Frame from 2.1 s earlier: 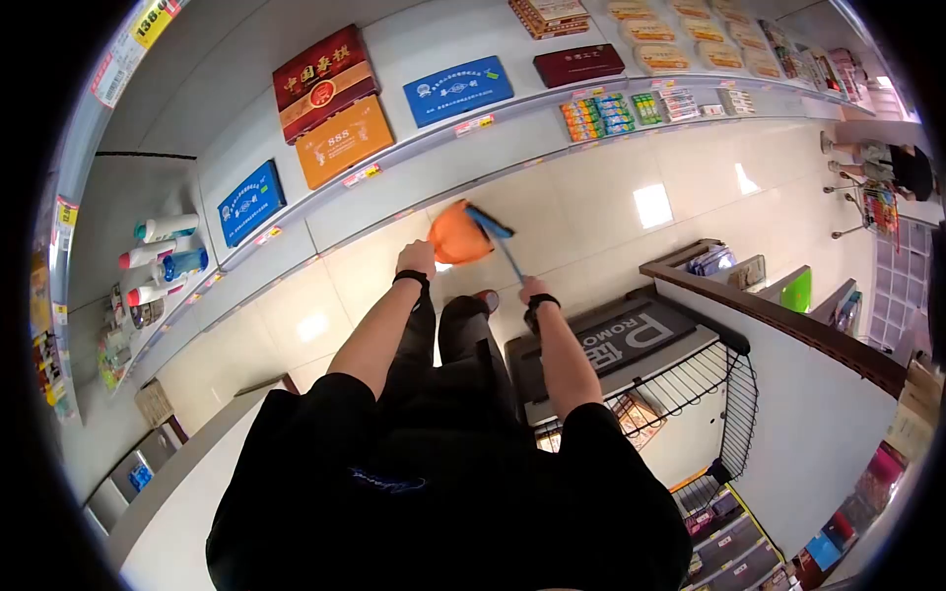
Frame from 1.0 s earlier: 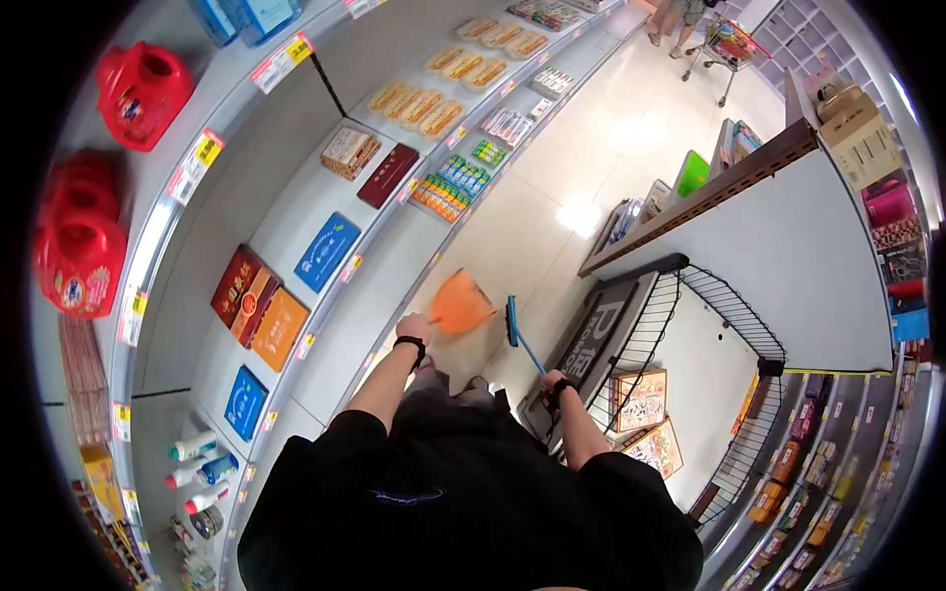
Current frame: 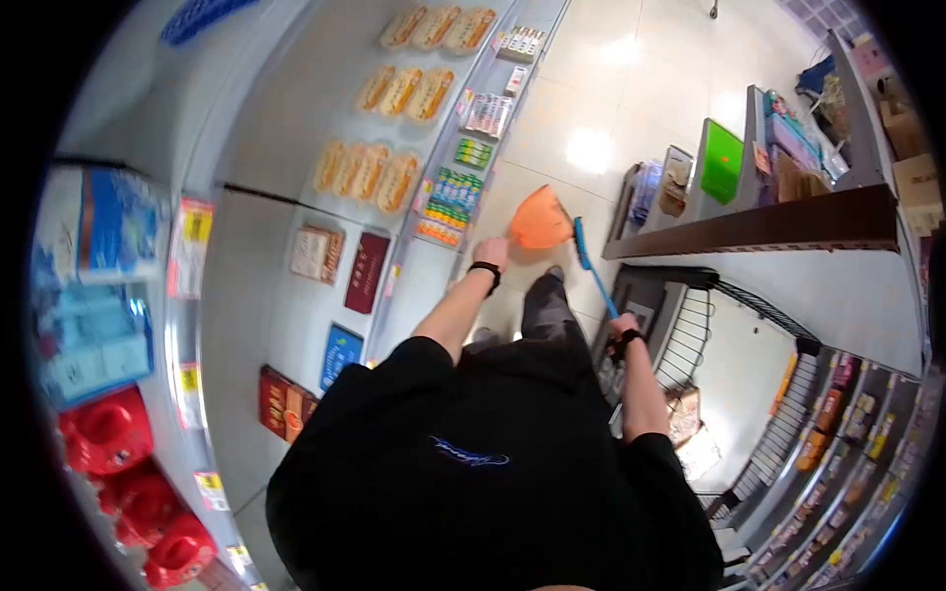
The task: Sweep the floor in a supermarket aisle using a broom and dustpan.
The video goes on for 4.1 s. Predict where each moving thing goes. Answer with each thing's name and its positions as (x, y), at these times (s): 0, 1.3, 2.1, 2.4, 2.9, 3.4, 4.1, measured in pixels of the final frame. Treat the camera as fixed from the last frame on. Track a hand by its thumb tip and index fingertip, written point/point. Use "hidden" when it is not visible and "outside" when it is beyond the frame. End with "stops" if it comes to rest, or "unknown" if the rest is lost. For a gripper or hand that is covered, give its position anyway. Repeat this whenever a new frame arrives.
orange long-handled dustpan: (540, 220) (560, 104) (576, 97) (576, 97) (565, 96) (553, 95) (552, 94)
blue broom: (590, 266) (621, 160) (622, 133) (600, 135) (619, 140) (593, 137) (588, 138)
left hand: (500, 249)/(499, 249) (542, 114)/(540, 118) (574, 114)/(570, 119) (572, 114)/(569, 119) (576, 114)/(575, 118) (568, 112)/(567, 116) (567, 111)/(566, 116)
right hand: (615, 322)/(615, 326) (641, 203)/(638, 207) (646, 174)/(644, 177) (631, 173)/(629, 176) (640, 180)/(639, 182) (643, 174)/(641, 175) (632, 176)/(629, 179)

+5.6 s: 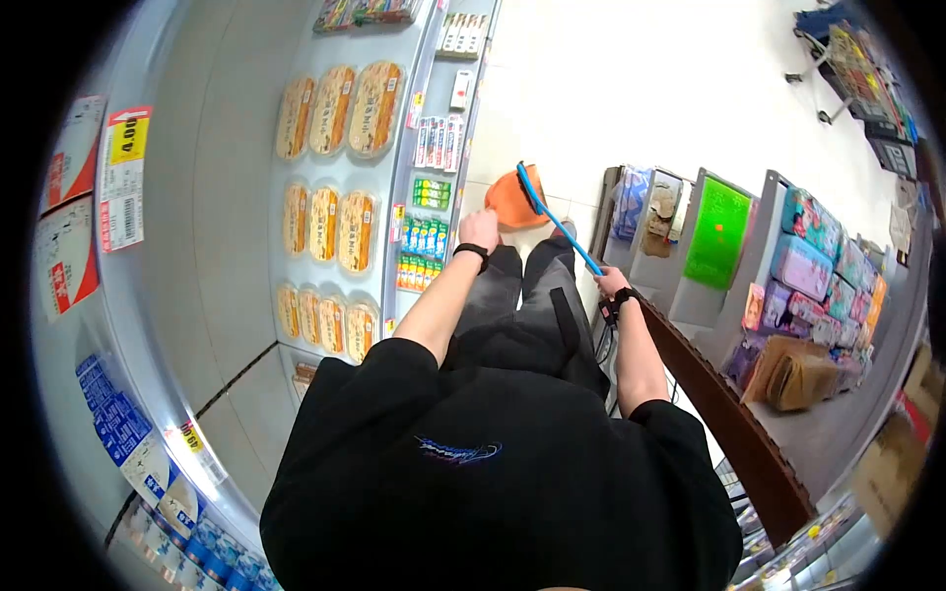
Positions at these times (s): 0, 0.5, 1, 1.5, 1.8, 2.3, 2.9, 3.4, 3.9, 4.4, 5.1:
orange long-handled dustpan: (511, 201) (510, 214) (519, 153) (561, 75) (586, 37) (613, 2) (690, 1) (738, 31) (760, 47) (766, 65) (776, 83)
blue broom: (551, 216) (601, 230) (585, 191) (605, 134) (617, 112) (647, 107) (692, 101) (741, 101) (739, 101) (755, 132) (761, 113)
left hand: (490, 224)/(489, 225) (480, 219)/(479, 221) (476, 176)/(476, 179) (522, 88)/(519, 92) (540, 46)/(542, 48) outside outside outside (742, 0)/outside (758, 17)/(753, 13) (770, 40)/(766, 37)
right hand: (595, 277)/(594, 274) (613, 286)/(613, 288) (610, 254)/(608, 259) (627, 187)/(625, 194) (634, 167)/(632, 174) (654, 153)/(653, 163) (685, 131)/(680, 136) (725, 118)/(721, 117) (720, 101)/(712, 106) (733, 114)/(725, 115) (744, 95)/(740, 101)

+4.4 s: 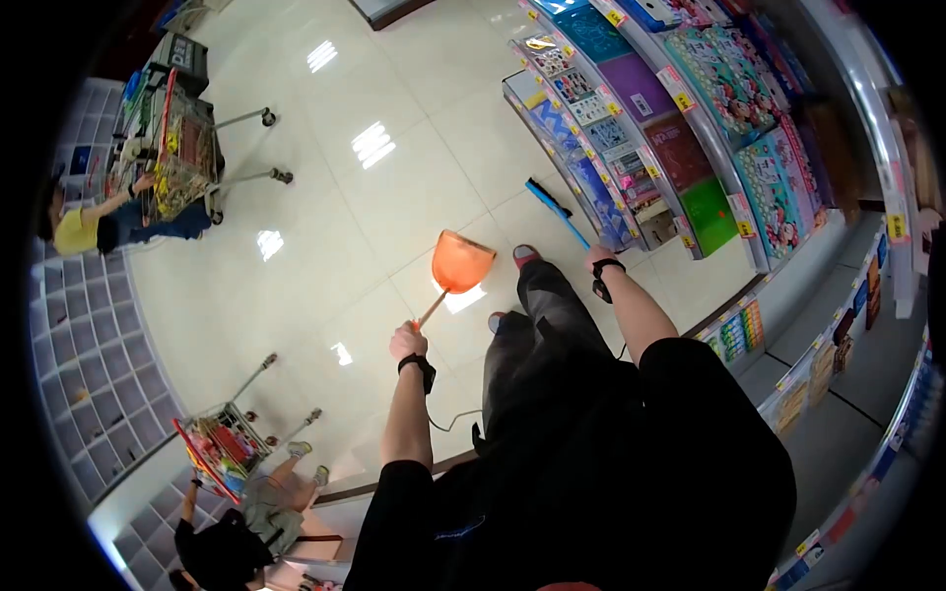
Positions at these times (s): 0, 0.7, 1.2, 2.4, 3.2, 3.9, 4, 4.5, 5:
orange long-handled dustpan: (461, 263) (448, 228) (440, 228) (413, 283) (400, 314) (386, 161) (385, 138) (353, 72) (315, 61)
blue broom: (560, 211) (493, 206) (469, 190) (506, 224) (543, 258) (491, 141) (495, 132) (442, 83) (393, 48)
left hand: (417, 326)/(414, 331) (418, 287)/(418, 292) (417, 292)/(417, 296) (413, 307)/(416, 309) (388, 341)/(386, 345) (343, 223)/(343, 235) (337, 199)/(337, 213) (303, 139)/(300, 156) (272, 103)/(270, 115)
right hand: (592, 257)/(594, 259) (528, 250)/(529, 244) (533, 211)/(531, 210) (563, 249)/(562, 245) (592, 279)/(596, 279) (535, 175)/(537, 179) (533, 164)/(537, 168) (479, 96)/(483, 102) (436, 47)/(441, 51)

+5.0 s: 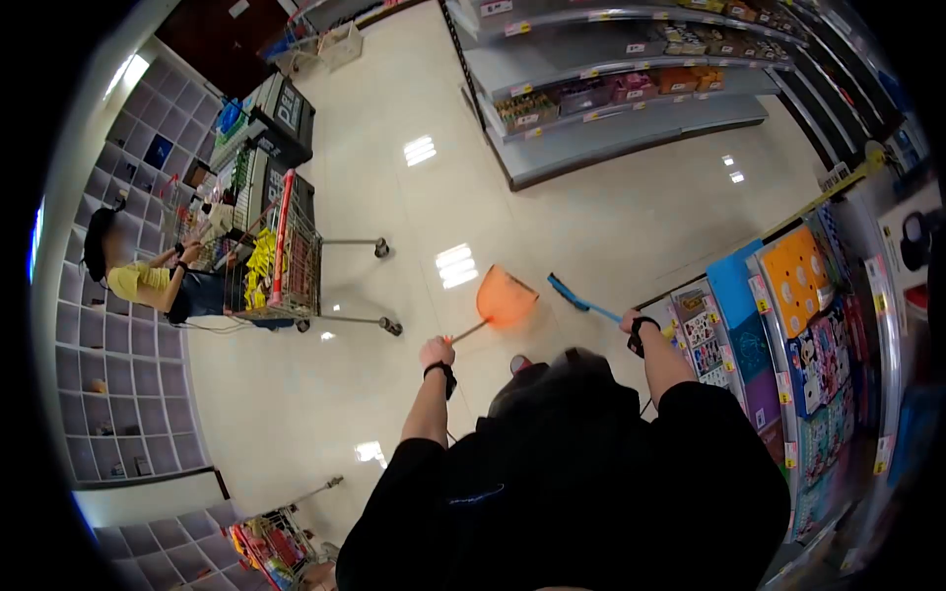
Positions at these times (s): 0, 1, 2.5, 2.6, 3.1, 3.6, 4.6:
orange long-handled dustpan: (504, 300) (440, 155) (365, 101) (359, 99) (341, 107) stops
blue broom: (579, 301) (501, 167) (411, 91) (405, 88) (378, 81) (376, 85) (355, 107)
left hand: (450, 338)/(443, 347) (402, 185)/(397, 196) (340, 118)/(338, 125) (335, 116)/(333, 123) (320, 123)/(318, 129) stops
right hand: (626, 326)/(626, 326) (530, 173)/(535, 178) (434, 87)/(436, 90) (426, 83)/(429, 86) (392, 77)/(397, 80) (383, 88)/(388, 91) (370, 101)/(374, 104)

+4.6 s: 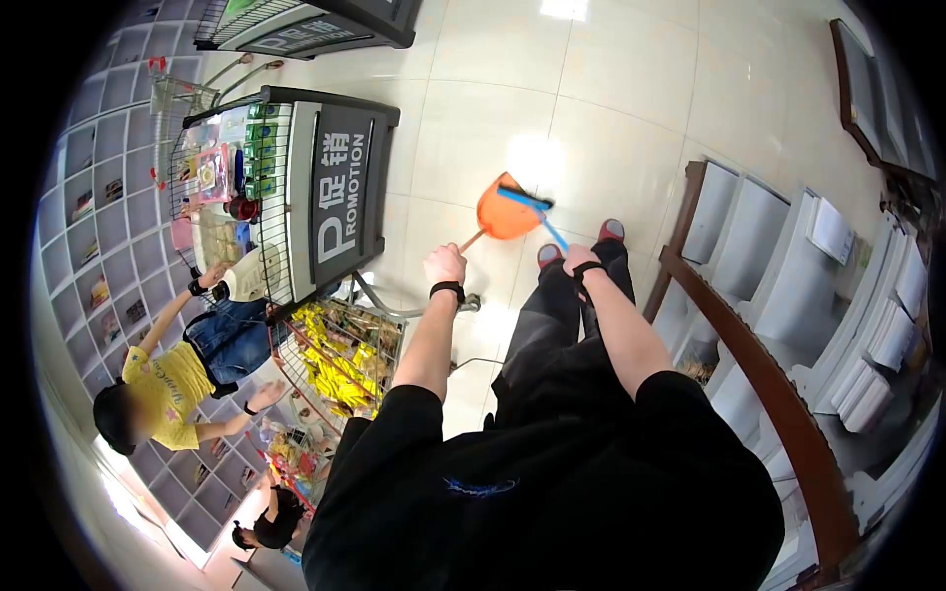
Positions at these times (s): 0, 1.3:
orange long-handled dustpan: (506, 211) (506, 236)
blue broom: (537, 210) (666, 248)
right hand: (572, 258)/(574, 256) (688, 303)/(687, 302)

